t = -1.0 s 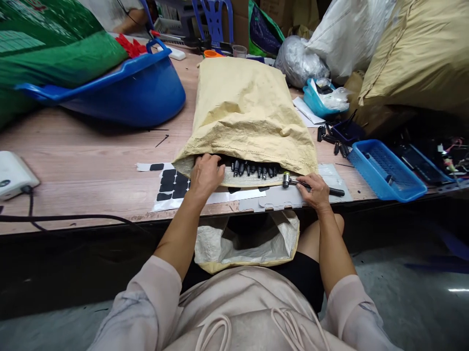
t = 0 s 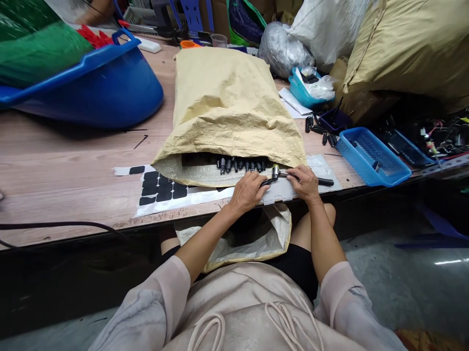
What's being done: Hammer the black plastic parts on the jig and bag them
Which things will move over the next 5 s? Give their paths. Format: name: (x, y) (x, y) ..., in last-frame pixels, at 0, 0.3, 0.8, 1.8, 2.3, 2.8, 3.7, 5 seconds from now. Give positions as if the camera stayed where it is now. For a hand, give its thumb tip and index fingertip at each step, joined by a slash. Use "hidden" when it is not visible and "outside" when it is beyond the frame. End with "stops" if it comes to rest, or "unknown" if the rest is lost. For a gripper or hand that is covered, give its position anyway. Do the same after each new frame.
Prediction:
small hammer with black handle: (296, 176) (298, 176) (293, 193) (298, 180) (299, 178) (299, 179) (299, 179) (292, 192)
black plastic part: hidden hidden hidden hidden hidden hidden (223, 166) (258, 186)
left hand: (267, 187)/(267, 182) (263, 189)/(263, 184) (263, 187)/(264, 183) (263, 188)/(264, 183) (269, 195)/(269, 193) (246, 230)/(250, 224) (224, 169)/(220, 170) (260, 189)/(259, 186)
right hand: (289, 175)/(285, 172) (291, 172)/(288, 170) (288, 187)/(280, 178) (289, 174)/(285, 170) (290, 175)/(287, 171) (290, 175)/(287, 171) (290, 176)/(287, 171) (285, 187)/(278, 179)

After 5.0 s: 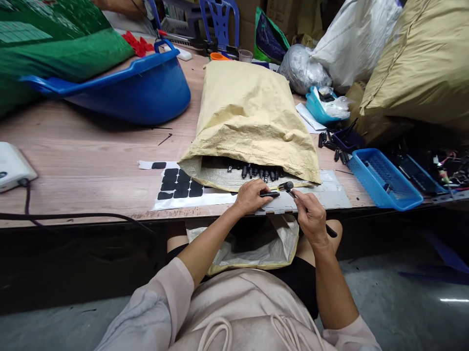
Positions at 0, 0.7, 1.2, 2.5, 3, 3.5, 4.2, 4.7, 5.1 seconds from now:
small hammer with black handle: (303, 205) (295, 205) (306, 191) (306, 193) (306, 193) (305, 192) (306, 193) (304, 202) (296, 203)
black plastic part: hidden hidden hidden hidden hidden (247, 170) (267, 192) stops
left hand: (270, 198)/(269, 194) (270, 198)/(269, 194) (268, 199)/(268, 195) (243, 166)/(244, 168) (252, 151)/(252, 147) (247, 165)/(246, 163) (269, 195)/(268, 192) stops
right hand: (296, 199)/(290, 190) (288, 200)/(281, 192) (298, 187)/(295, 183) (297, 188)/(295, 183) (297, 188)/(295, 184) (297, 188)/(294, 184) (298, 187)/(295, 185) (295, 195)/(288, 187) (288, 197)/(281, 188)

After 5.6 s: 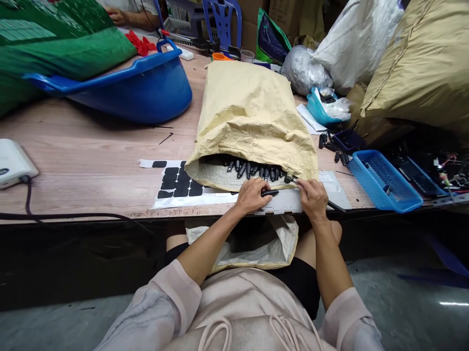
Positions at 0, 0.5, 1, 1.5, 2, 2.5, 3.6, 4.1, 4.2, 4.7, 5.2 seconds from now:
small hammer with black handle: (308, 189) (306, 191) (306, 190) (306, 191) (306, 191) (306, 191) (304, 203) (297, 206) (297, 205) (308, 191) (307, 191)
black plastic part: (268, 192) (268, 192) (269, 193) (269, 244) hidden hidden hidden hidden hidden hidden hidden
black plastic part: hidden hidden hidden hidden hidden (240, 171) (273, 192) (269, 192) (269, 192) (274, 192) (281, 227)
left hand: (268, 196)/(268, 192) (269, 192)/(270, 192) (270, 194)/(270, 193) (268, 244)/(268, 243) (262, 233)/(259, 236) (240, 175)/(236, 173) (271, 197)/(270, 193) (271, 196)/(270, 193) (271, 196)/(270, 193) (272, 196)/(271, 193) (277, 228)/(279, 224)
right hand: (298, 185)/(295, 180) (298, 186)/(295, 183) (297, 186)/(295, 183) (297, 186)/(296, 183) (297, 187)/(295, 183) (297, 187)/(295, 183) (297, 197)/(291, 189) (288, 199)/(280, 192) (289, 197)/(282, 190) (300, 186)/(297, 183) (300, 187)/(297, 182)

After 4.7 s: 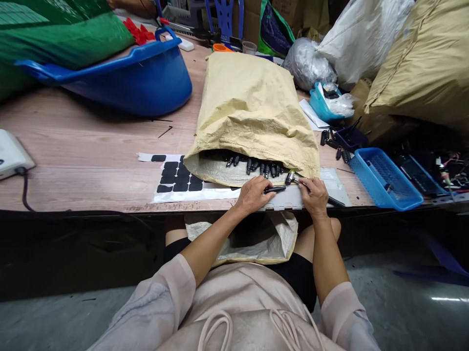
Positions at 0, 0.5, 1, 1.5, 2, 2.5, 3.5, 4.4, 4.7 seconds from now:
small hammer with black handle: (309, 188) (308, 189) (309, 189) (308, 189) (307, 188) (308, 188) (298, 199) (308, 190) (308, 189)
black plastic part: (274, 189) (281, 223) hidden hidden hidden hidden hidden hidden hidden
black plastic part: hidden hidden hidden (248, 165) (245, 169) (272, 188) stops
left hand: (272, 193)/(271, 190) (277, 225)/(279, 221) (250, 237)/(253, 233) (250, 163)/(251, 166) (248, 173)/(246, 171) (272, 191)/(272, 189) stops
right hand: (301, 183)/(298, 180) (300, 184)/(298, 180) (300, 184)/(298, 180) (299, 184)/(298, 180) (299, 184)/(297, 180) (300, 183)/(297, 180) (292, 193)/(283, 185) (299, 184)/(297, 181) (299, 184)/(297, 180)

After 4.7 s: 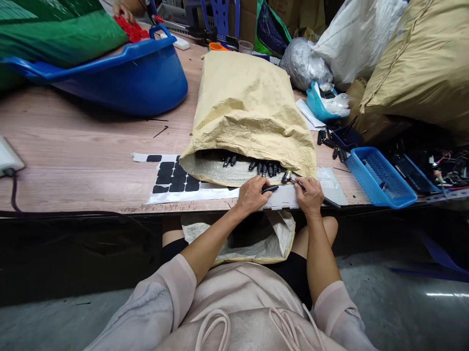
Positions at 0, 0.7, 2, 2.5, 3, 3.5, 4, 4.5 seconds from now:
small hammer with black handle: (305, 188) (304, 188) (303, 189) (306, 188) (299, 203) (291, 203) (306, 188) (306, 189)
left hand: (268, 192)/(269, 189) (247, 236)/(250, 234) (266, 194)/(266, 191) (268, 193)/(268, 189) (269, 193)/(268, 189) stops
right hand: (296, 183)/(295, 180) (297, 183)/(295, 179) (296, 183)/(294, 179) (298, 183)/(295, 180) (292, 195)/(288, 188) (284, 196)/(280, 190) (299, 182)/(297, 179) (298, 183)/(297, 179)

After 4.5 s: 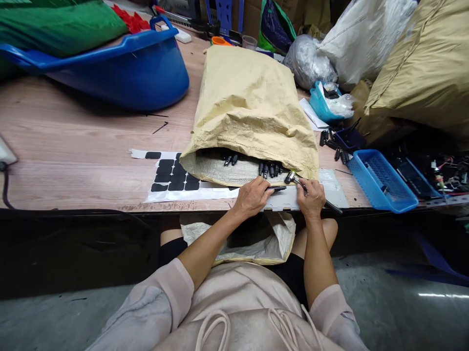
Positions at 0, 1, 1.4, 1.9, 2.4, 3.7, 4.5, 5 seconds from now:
small hammer with black handle: (307, 190) (307, 189) (307, 189) (307, 190) (306, 189) (302, 200) (309, 189) (308, 189)
black plastic part: hidden hidden (261, 169) (257, 169) (270, 190) (271, 190) (271, 189) (275, 208)
left hand: (271, 190)/(269, 190) (241, 232)/(244, 230) (265, 198)/(266, 202) (255, 173)/(253, 172) (269, 195)/(268, 191) (270, 194)/(269, 191) (269, 191)/(268, 191) (268, 210)/(272, 210)
right hand: (300, 184)/(298, 180) (299, 184)/(298, 180) (299, 184)/(298, 180) (299, 184)/(297, 180) (299, 184)/(297, 180) (293, 191)/(288, 186) (300, 184)/(299, 181) (300, 184)/(299, 180)

